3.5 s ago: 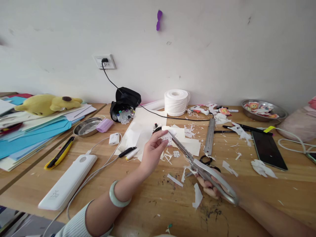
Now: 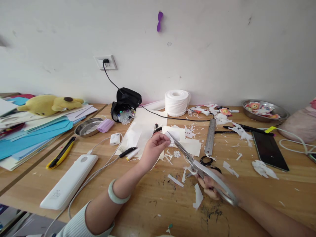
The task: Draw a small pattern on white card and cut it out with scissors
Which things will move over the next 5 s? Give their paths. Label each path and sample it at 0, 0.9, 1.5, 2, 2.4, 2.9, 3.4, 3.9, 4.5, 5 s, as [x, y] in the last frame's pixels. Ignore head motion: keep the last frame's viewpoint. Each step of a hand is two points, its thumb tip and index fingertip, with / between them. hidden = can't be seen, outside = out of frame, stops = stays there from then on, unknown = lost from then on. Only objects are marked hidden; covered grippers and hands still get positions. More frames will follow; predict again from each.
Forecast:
right hand: [202, 182]/[194, 180] [202, 181]/[194, 180] [202, 182]/[195, 180] [202, 182]/[195, 179] [207, 180]/[199, 178] [201, 183]/[196, 180] [203, 181]/[196, 180] [199, 176]/[196, 181] [199, 170]/[198, 181] [199, 170]/[198, 181]

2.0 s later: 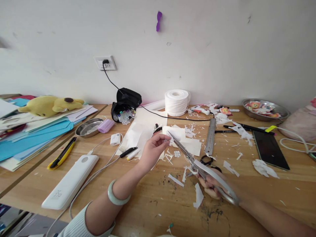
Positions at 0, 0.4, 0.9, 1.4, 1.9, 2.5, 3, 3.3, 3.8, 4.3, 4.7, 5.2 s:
left hand: [172, 141]/[170, 140] [171, 143]/[172, 140] [171, 144]/[173, 142] [169, 143]/[172, 142] [169, 143]/[168, 142] [170, 145]/[170, 142] [169, 144]/[169, 142] [171, 145]/[166, 140] [169, 146]/[164, 133] [169, 146]/[164, 128] stops
right hand: [202, 181]/[196, 179] [207, 180]/[199, 178] [202, 183]/[197, 180] [203, 181]/[196, 179] [200, 176]/[197, 181] [200, 170]/[199, 180] [199, 169]/[198, 181] [204, 177]/[197, 179] [206, 178]/[196, 180] [203, 182]/[196, 181] [200, 182]/[195, 181] [201, 180]/[195, 182]

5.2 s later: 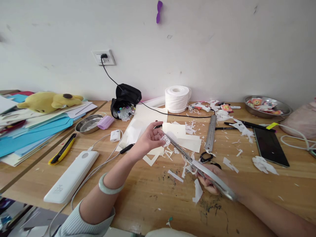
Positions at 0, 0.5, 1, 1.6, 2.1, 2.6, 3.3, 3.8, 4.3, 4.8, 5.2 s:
small patterned white card cutout: [166, 141] [168, 142] [168, 143] [168, 140] [170, 139] [169, 136] [171, 137] stops
left hand: [167, 143]/[164, 123] [168, 145]/[165, 125] [169, 146]/[166, 126] [168, 142]/[161, 131] [170, 141]/[167, 137] [168, 136]/[164, 134] [168, 136]/[169, 134] [172, 138]/[169, 136] stops
right hand: [200, 176]/[195, 178] [200, 178]/[196, 179] [200, 180]/[197, 180] [202, 173]/[196, 173] [203, 170]/[196, 171] [204, 171]/[197, 172] [204, 168]/[197, 172] [206, 168]/[197, 172] unknown

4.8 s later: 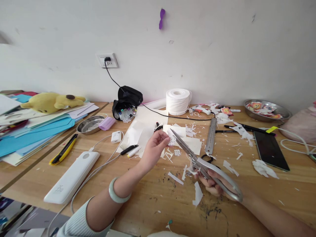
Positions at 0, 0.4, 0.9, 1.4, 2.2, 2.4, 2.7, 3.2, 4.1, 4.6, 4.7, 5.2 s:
large silver scissors: [199, 163] [200, 163] [199, 163] [200, 163] [198, 166] [198, 168] [198, 169] [197, 169] [197, 170] [197, 172] stops
small patterned white card cutout: [172, 140] [172, 141] [173, 141] [173, 142] [168, 142] [168, 145] [168, 149] [168, 151] [169, 153] [169, 156] stops
left hand: [171, 138]/[168, 139] [172, 138]/[169, 139] [172, 139]/[168, 140] [173, 139]/[168, 134] [168, 141]/[170, 133] [168, 143]/[170, 132] [169, 147]/[171, 137] [169, 148]/[170, 144] [171, 150]/[170, 150] [171, 154]/[171, 154] stops
right hand: [207, 171]/[197, 175] [208, 171]/[198, 175] [207, 171]/[197, 176] [207, 172]/[198, 176] [208, 176]/[197, 179] [204, 180]/[194, 178] [202, 182]/[196, 181] unknown

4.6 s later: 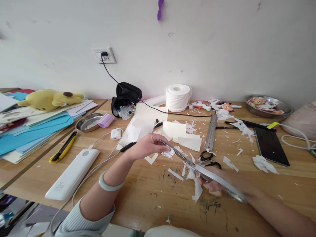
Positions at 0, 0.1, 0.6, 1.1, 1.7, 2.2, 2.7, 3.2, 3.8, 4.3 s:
large silver scissors: [197, 169] [197, 169] [197, 169] [197, 170] [207, 147] [209, 141] [212, 143] stops
small patterned white card cutout: [169, 153] [169, 153] [169, 154] [171, 156] [170, 143] [182, 151] [195, 168] stops
left hand: [171, 150]/[170, 151] [171, 151]/[170, 151] [172, 151]/[170, 151] [174, 155]/[175, 153] [172, 140]/[170, 134] [183, 149]/[179, 144] [197, 168]/[192, 164] [195, 167]/[190, 162] [194, 167]/[190, 164] [195, 167]/[189, 161]
right hand: [209, 191]/[201, 186] [207, 191]/[202, 185] [205, 189]/[203, 186] [205, 187]/[203, 185] [207, 156]/[211, 155] [214, 148]/[218, 147] [191, 173]/[194, 179] [193, 169]/[195, 173] stops

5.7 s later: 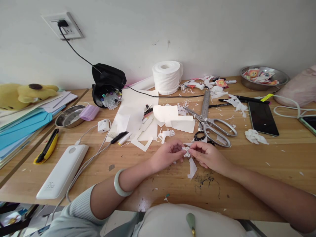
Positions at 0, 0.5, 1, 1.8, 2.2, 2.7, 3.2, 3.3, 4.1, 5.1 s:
large silver scissors: [205, 122] [205, 123] [205, 123] [199, 134] [194, 143] [193, 145] stops
small patterned white card cutout: [187, 152] [185, 149] [180, 141] [171, 130] [166, 124] [167, 125] [169, 128] [169, 128] [169, 129] [165, 125]
left hand: [190, 152]/[184, 151] [188, 149]/[182, 147] [182, 140]/[176, 140] [171, 129]/[168, 128] [165, 125]/[165, 123] [166, 125]/[166, 124] [168, 127]/[168, 125] [168, 127]/[168, 126] [168, 127]/[168, 125] [163, 125]/[163, 122]
right hand: [187, 149]/[191, 155] [206, 133]/[207, 131] [208, 131]/[214, 127] unknown

